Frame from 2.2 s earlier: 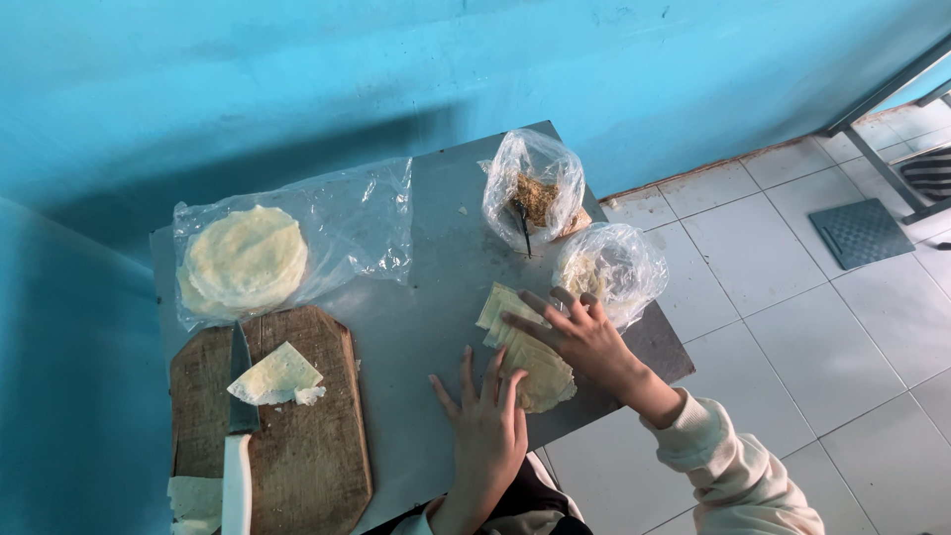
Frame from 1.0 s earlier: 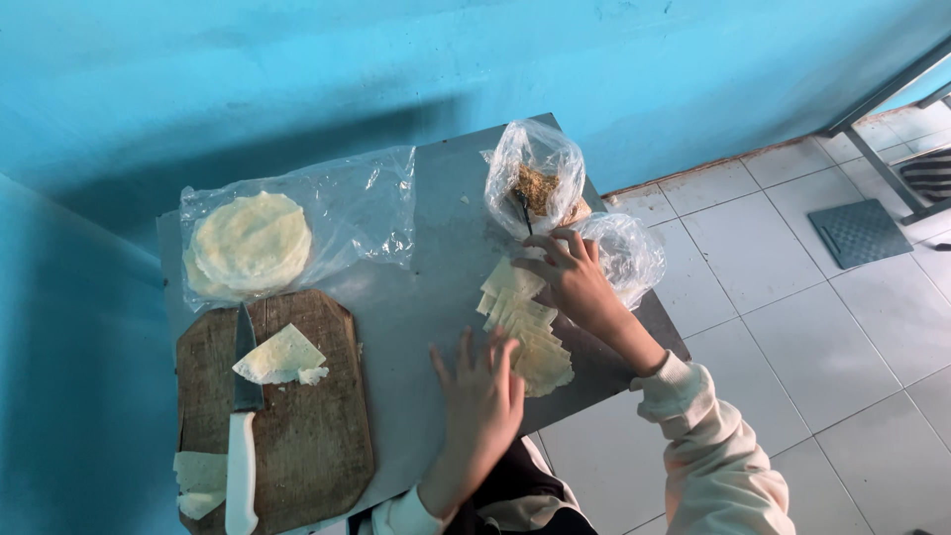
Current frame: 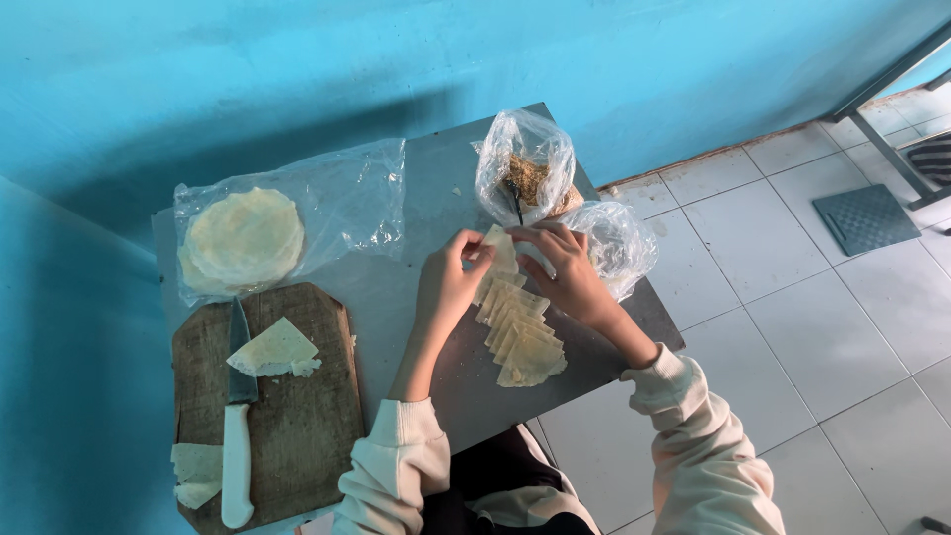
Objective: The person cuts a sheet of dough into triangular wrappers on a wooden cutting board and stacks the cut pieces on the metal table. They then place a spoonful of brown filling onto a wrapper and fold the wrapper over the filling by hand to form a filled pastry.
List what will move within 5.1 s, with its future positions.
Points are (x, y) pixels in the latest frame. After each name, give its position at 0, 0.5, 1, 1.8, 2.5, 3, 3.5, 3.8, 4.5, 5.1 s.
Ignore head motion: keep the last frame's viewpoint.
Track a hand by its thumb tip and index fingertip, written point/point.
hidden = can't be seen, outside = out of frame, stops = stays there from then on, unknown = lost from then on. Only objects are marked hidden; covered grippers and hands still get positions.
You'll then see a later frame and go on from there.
triangular dough wrapper: (498, 247) (509, 249) (516, 315) (491, 246) (477, 243) (476, 246) (481, 251) (487, 254) (492, 258) (496, 265)
left hand: (495, 247)/(486, 239) (499, 246)/(497, 237) (503, 319)/(495, 317) (472, 239)/(466, 240) (478, 273)/(462, 266) (482, 277)/(478, 276) (481, 279)/(479, 279) (483, 279)/(480, 280) (481, 275)/(479, 277) (471, 288)/(475, 277)
right hand: (520, 264)/(511, 232) (523, 257)/(524, 210) (536, 314)/(536, 275) (504, 246)/(505, 205) (489, 248)/(481, 208) (491, 245)/(484, 208) (498, 251)/(489, 217) (503, 256)/(495, 224) (512, 265)/(504, 231) (576, 264)/(569, 239)

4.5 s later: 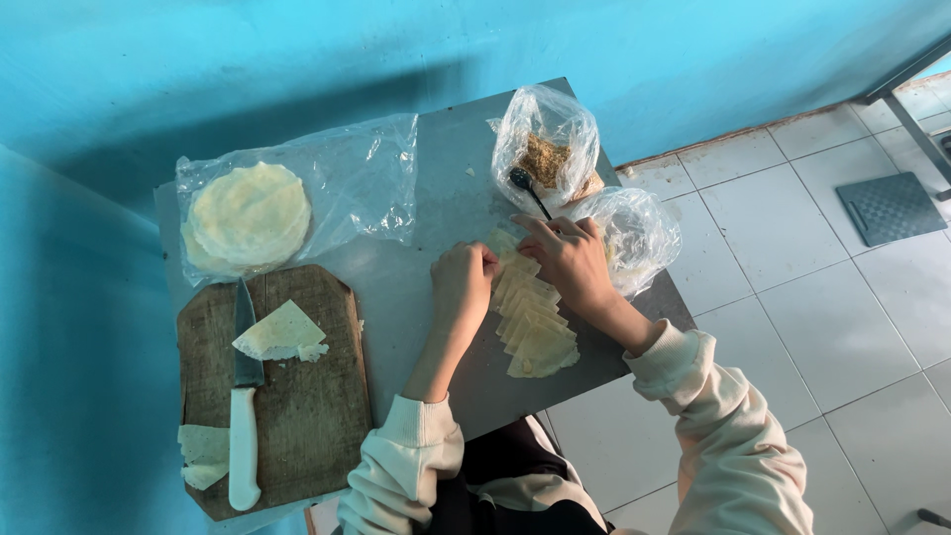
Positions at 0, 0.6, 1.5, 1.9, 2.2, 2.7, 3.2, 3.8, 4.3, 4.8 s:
left hand: (493, 261)/(491, 262) (482, 274)/(487, 262) (488, 311)/(487, 275) stops
right hand: (525, 251)/(518, 215) (593, 252)/(588, 226) (596, 286)/(603, 274) (596, 287)/(610, 264) (592, 294)/(570, 260) (557, 288)/(505, 253) (566, 285)/(520, 242) (615, 291)/(610, 265) (609, 291)/(618, 263) (560, 271)/(504, 234)

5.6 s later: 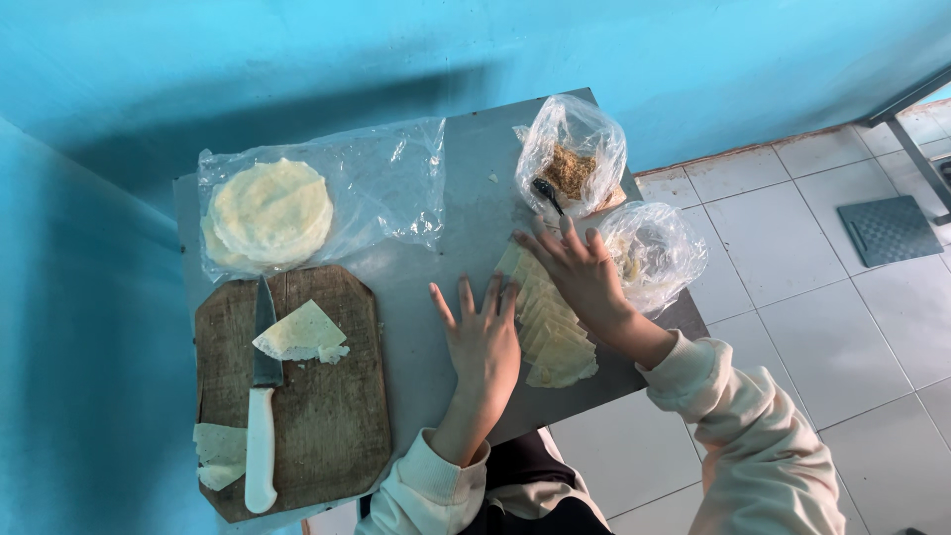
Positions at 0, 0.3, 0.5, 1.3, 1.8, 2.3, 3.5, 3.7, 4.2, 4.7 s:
right hand: (571, 274)/(522, 231) (565, 265)/(519, 225) (563, 269)/(516, 234) (569, 236)/(574, 209) (643, 226)/(646, 206) (627, 295)/(624, 277) (553, 255)/(518, 236) (556, 263)/(512, 242) (552, 274)/(515, 237) (573, 283)/(543, 230)

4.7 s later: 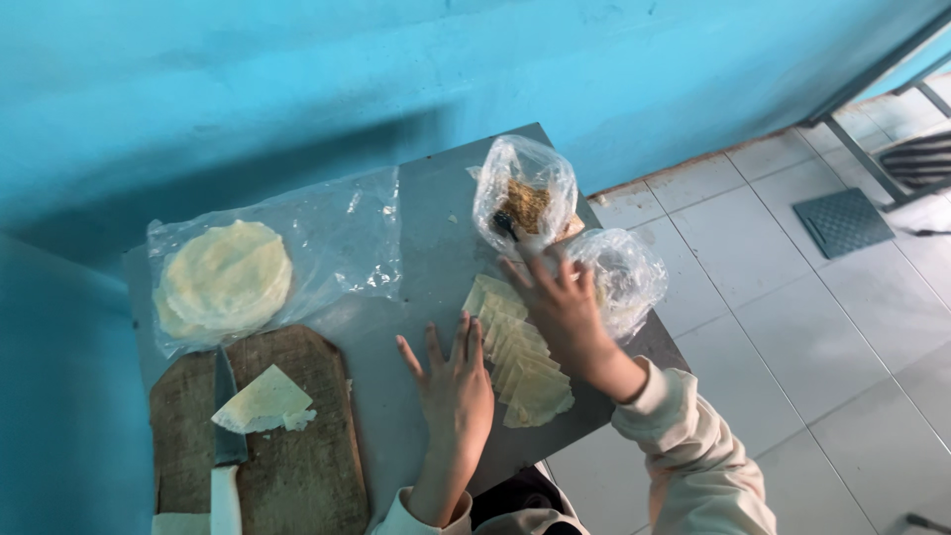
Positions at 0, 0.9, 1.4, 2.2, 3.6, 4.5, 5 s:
small black spoon: (510, 230) (510, 230) (510, 230) (510, 230) (528, 203) (556, 216) (565, 370)
left hand: (475, 361)/(468, 320) (473, 364)/(468, 324) (474, 362)/(466, 321) (474, 358)/(469, 317) (468, 361)/(467, 318) (477, 350)/(465, 309) (500, 402)/(482, 399)
right hand: (544, 309)/(508, 261) (650, 304)/(637, 288) (656, 303)/(647, 295) (582, 278)/(544, 253) (542, 192)/(539, 179) (596, 186)/(579, 191) (606, 344)/(590, 347)

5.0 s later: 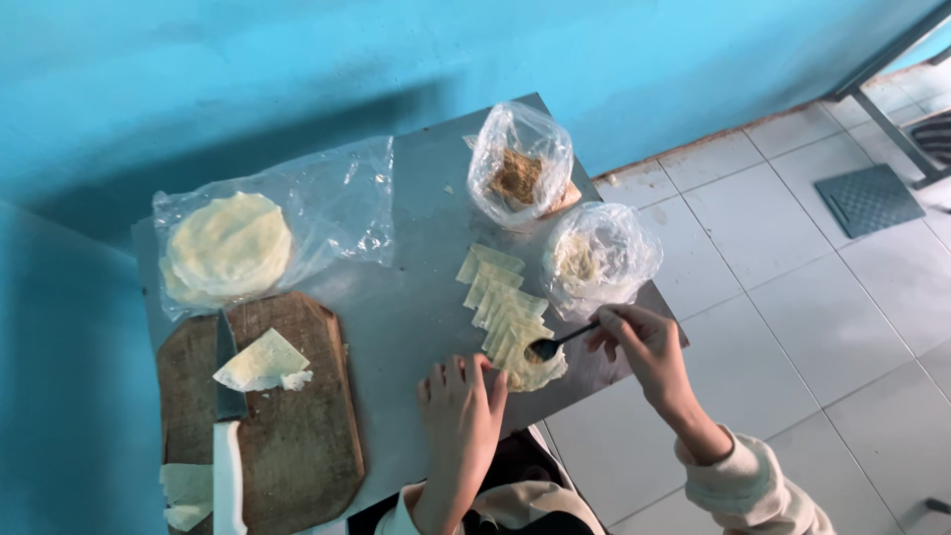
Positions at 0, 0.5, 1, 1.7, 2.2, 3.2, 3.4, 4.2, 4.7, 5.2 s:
small black spoon: (565, 339) (564, 359) (551, 380) (548, 390) (547, 392) (553, 381) (551, 383) (587, 355) (534, 194) (528, 209)
left hand: (502, 373)/(483, 370) (508, 389)/(498, 385) (520, 380)/(503, 368) (525, 383)/(502, 357) (525, 389)/(503, 362) (518, 391)/(496, 365) (520, 392)/(499, 365) (525, 391)/(505, 366) (520, 390)/(500, 365) (523, 389)/(515, 378)
right hand: (610, 315)/(594, 319) (600, 345)/(591, 341) (568, 392)/(565, 378) (569, 408)/(564, 395) (568, 416)/(562, 402) (575, 405)/(568, 394) (573, 408)/(566, 398) (608, 371)/(602, 364) (548, 214)/(543, 194) (562, 311)/(566, 295)

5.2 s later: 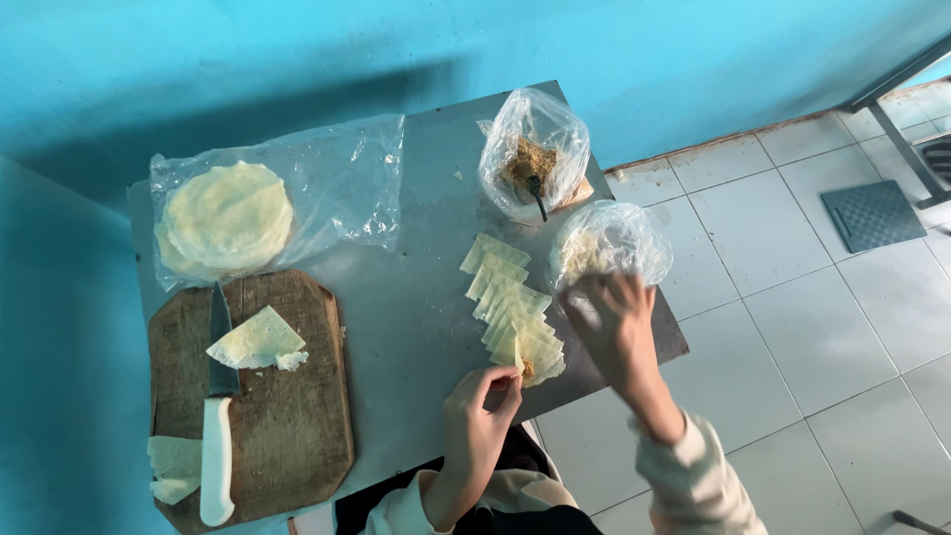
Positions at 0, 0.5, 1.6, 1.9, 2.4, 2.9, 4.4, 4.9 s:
triangular dough wrapper: (538, 360) (539, 359) (499, 363) (454, 369) (449, 373) (447, 373) (443, 369) (441, 367)
left hand: (519, 379)/(512, 368) (521, 388)/(518, 374) (480, 382)/(469, 379) (439, 392)/(428, 385) (435, 400)/(422, 386) (432, 403)/(422, 392) (441, 399)/(430, 382) (437, 398)/(428, 383)
right hand: (563, 304)/(569, 289) (559, 361)/(563, 346) (524, 365)/(529, 355) (479, 368)/(482, 356) (486, 372)/(477, 354) (480, 383)/(485, 368) (464, 390)/(469, 371) (461, 392)/(462, 377)

